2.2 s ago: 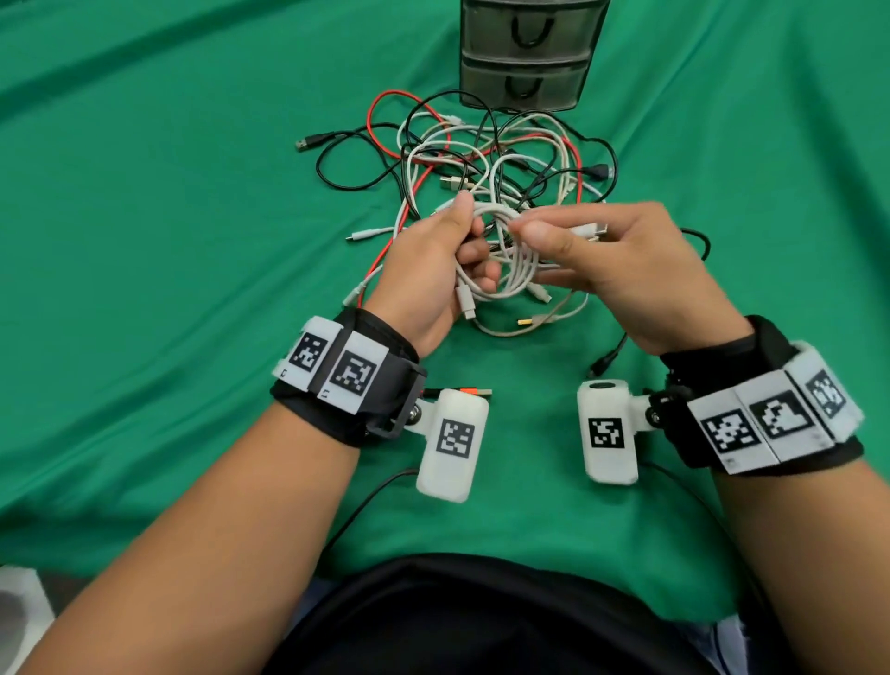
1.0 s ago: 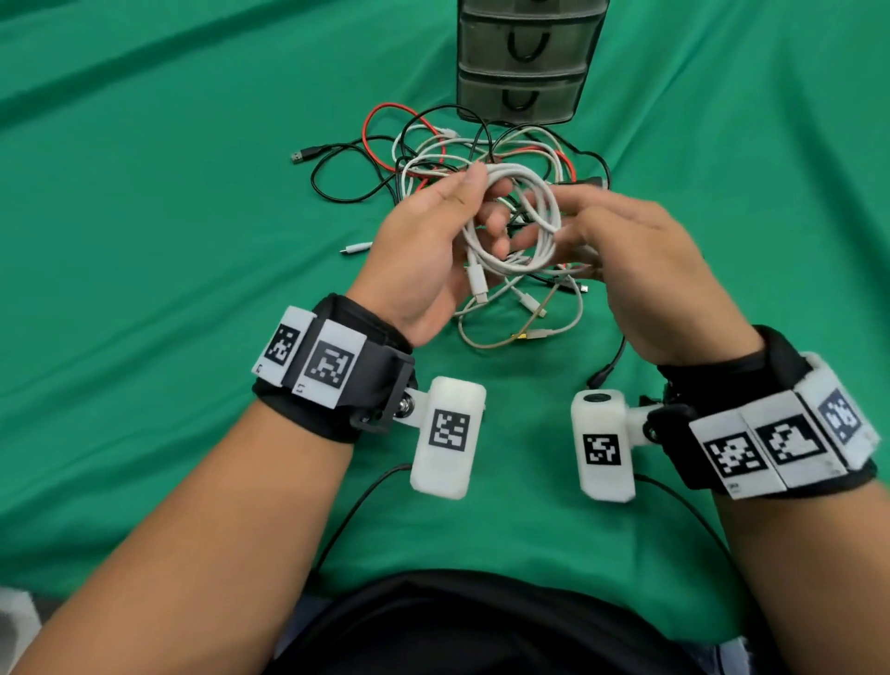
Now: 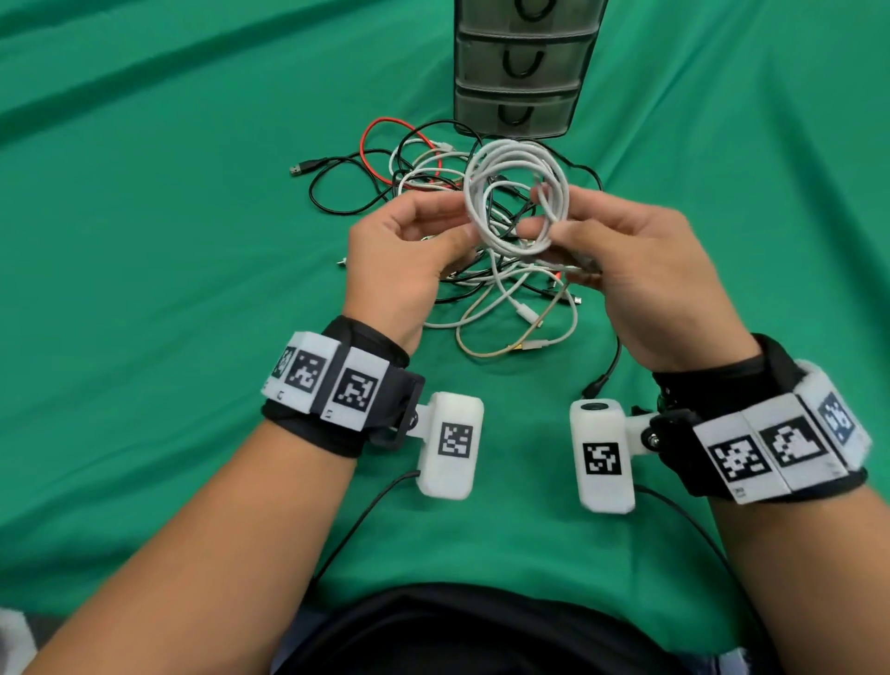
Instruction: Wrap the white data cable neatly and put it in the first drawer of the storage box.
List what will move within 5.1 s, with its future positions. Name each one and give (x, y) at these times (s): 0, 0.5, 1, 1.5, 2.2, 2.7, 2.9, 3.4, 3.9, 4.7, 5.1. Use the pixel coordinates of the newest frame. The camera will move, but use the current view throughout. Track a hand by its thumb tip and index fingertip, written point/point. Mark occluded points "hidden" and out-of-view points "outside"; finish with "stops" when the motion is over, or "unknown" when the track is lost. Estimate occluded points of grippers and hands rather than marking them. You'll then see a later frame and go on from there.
white coiled data cable: (516, 196) (525, 197) (509, 215) (537, 223) (575, 213) (614, 180) (607, 184) (616, 178) (587, 68) (501, 128) (505, 125)
translucent plastic drawer: (515, 114) (515, 114) (515, 114) (515, 114) (515, 114) (515, 114) (540, 105) (549, 114) (545, 135) (508, 140) (507, 140)
left hand: (480, 235)/(469, 211) (510, 237)/(493, 198) (525, 251)/(518, 216) (489, 249)/(483, 229) (520, 139)/(513, 129) (515, 144)/(503, 98) (509, 148)/(498, 106) (505, 149)/(511, 126) (495, 155)/(519, 148) (496, 172)/(523, 155) (497, 176)/(517, 155)
right hand: (549, 233)/(529, 206) (543, 240)/(539, 210) (534, 239)/(530, 225) (556, 236)/(558, 245) (597, 214)/(603, 225) (638, 185)/(636, 202) (629, 188)/(629, 203) (639, 180)/(641, 190) (605, 52)/(610, 47) (511, 138)/(513, 130) (534, 142)/(532, 125)

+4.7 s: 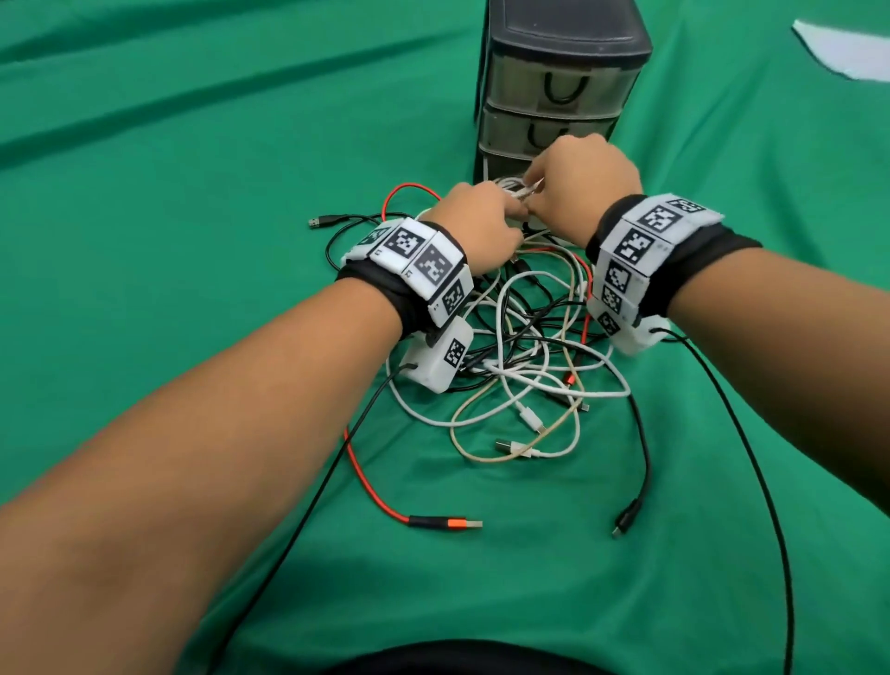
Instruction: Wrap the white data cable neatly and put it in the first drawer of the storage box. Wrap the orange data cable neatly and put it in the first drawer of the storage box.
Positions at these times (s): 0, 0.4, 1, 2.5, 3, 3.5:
white coiled data cable: (515, 188) (517, 184) (502, 180) (540, 192) stops
translucent plastic drawer: (526, 209) (524, 207) (525, 210) (557, 230) stops
tangle of black, white and beige cables: (512, 337) (512, 337) (512, 337) (503, 334) (506, 332) (495, 323)
left hand: (508, 230)/(534, 214) (509, 233)/(527, 212) (509, 236)/(531, 213) (511, 337)/(492, 352) (484, 342)/(493, 323) (425, 341)/(459, 319)
right hand: (523, 198)/(525, 189) (545, 202)/(542, 184) (527, 200)/(528, 207) (535, 353)/(534, 362) (566, 256)/(572, 274) (532, 264)/(521, 247)

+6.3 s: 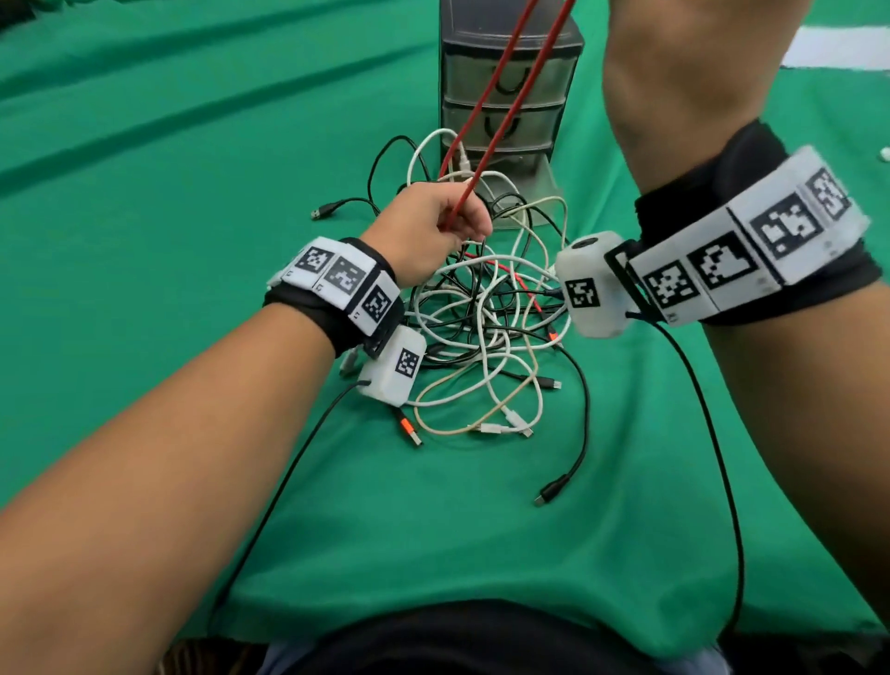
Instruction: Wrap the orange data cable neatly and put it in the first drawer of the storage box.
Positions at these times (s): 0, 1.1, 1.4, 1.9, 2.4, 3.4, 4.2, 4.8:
orange data cable: (501, 118) (476, 142) (470, 129) (487, 107) (527, 49) (476, 151) (465, 180) (466, 177)
tangle of black, white and beige cables: (480, 299) (474, 306) (474, 307) (471, 308) (471, 308) (471, 308) (465, 312) (462, 304)
left hand: (452, 240)/(483, 233) (460, 190)/(465, 194) (455, 201)/(465, 195) (477, 106)/(494, 99) (429, 99)/(452, 149) (425, 220)/(418, 158) (427, 214)/(424, 181) (400, 209)/(393, 218)
right hand: (827, 27)/(791, 43) (491, 126)/(494, 140) (490, 100)/(485, 115) (495, 111)/(492, 127) (575, 16)/(519, 118) (457, 184)/(455, 191) (452, 172)/(447, 182) (564, 87)/(552, 96)

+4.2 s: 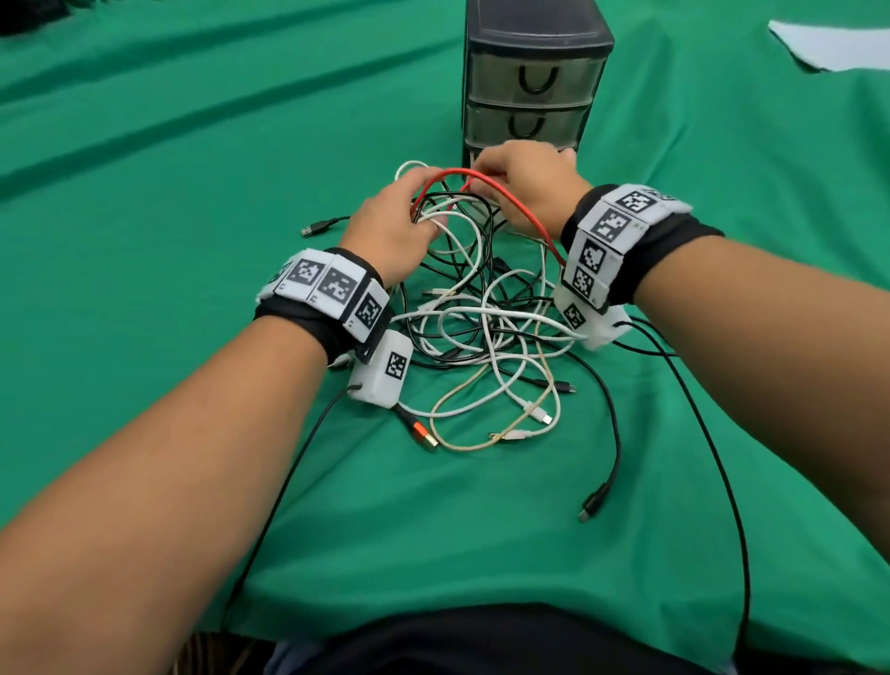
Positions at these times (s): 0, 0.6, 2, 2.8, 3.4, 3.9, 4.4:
orange data cable: (487, 180) (488, 177) (520, 190) (531, 226) (571, 166) (574, 200) (598, 154)
tangle of black, white and beige cables: (484, 313) (481, 305) (509, 309) stops
left hand: (448, 214)/(446, 180) (421, 208)/(413, 217) (468, 244)/(466, 279) (453, 266)/(472, 281) (460, 247)/(489, 259) (580, 290)/(505, 345) (487, 22)/(515, 78)
right hand: (474, 172)/(469, 181) (592, 87)/(578, 96) (552, 135)/(519, 125) (580, 108)/(580, 110) (496, 227)/(486, 233) (511, 173)/(511, 199) (459, 249)/(477, 299)

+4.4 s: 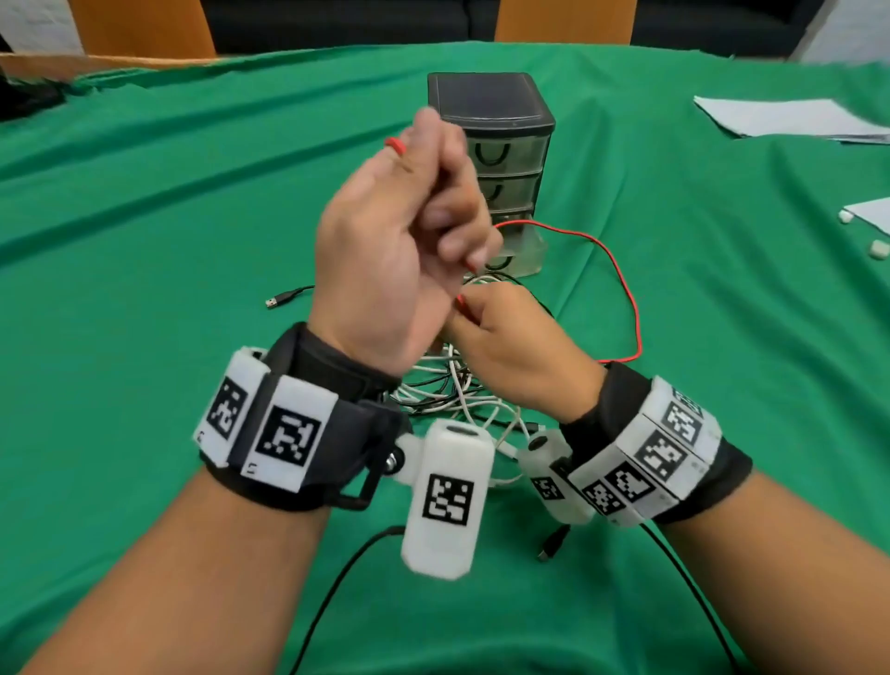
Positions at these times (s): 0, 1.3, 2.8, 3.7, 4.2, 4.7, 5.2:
orange data cable: (535, 225) (484, 273) (424, 276) (474, 211) (362, 214) (412, 263) (448, 210)
left hand: (430, 128)/(454, 173) (458, 282)/(454, 361) (370, 142)/(385, 180) (490, 224)/(431, 342) (348, 130)/(393, 226) (443, 189)/(428, 279) (513, 247)/(443, 329)
right hand: (425, 306)/(443, 353) (454, 299)/(485, 294) (429, 299)/(435, 331) (470, 176)/(480, 216) (436, 280)/(474, 346) (432, 330)/(486, 355) (463, 130)/(487, 139)

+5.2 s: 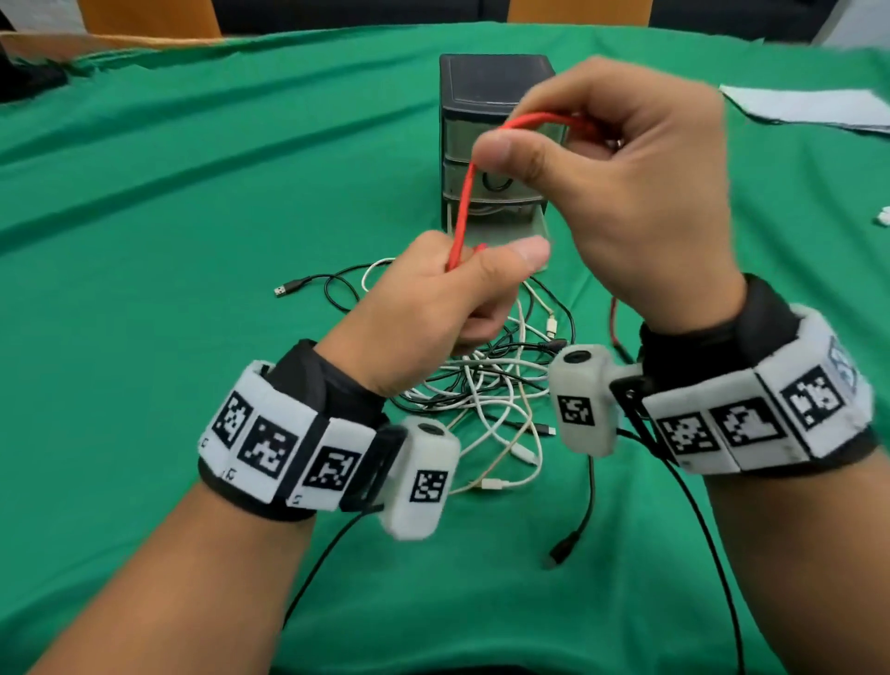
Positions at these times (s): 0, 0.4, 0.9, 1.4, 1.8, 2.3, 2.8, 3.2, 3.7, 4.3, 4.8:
orange data cable: (466, 202) (395, 194) (455, 265) (472, 281) (471, 283) (503, 305) (478, 288) (468, 290) (479, 298) (482, 280) (488, 278)
left hand: (534, 242)/(458, 328) (394, 78)/(423, 212) (503, 211)/(444, 305) (487, 207)/(432, 323) (482, 201)/(441, 292) (516, 255)/(492, 312) (459, 211)/(466, 266) (445, 212)/(454, 264) (470, 213)/(467, 275) (468, 196)/(483, 279) (465, 218)/(488, 277)
right hand: (484, 115)/(509, 125) (442, 256)/(453, 307) (462, 311)/(455, 321) (457, 277)/(454, 259) (456, 258)/(494, 273) (511, 232)/(506, 226) (494, 270)/(475, 252) (481, 302)/(504, 215) (494, 326)/(505, 250) (501, 336)/(511, 271) (462, 296)/(503, 259)

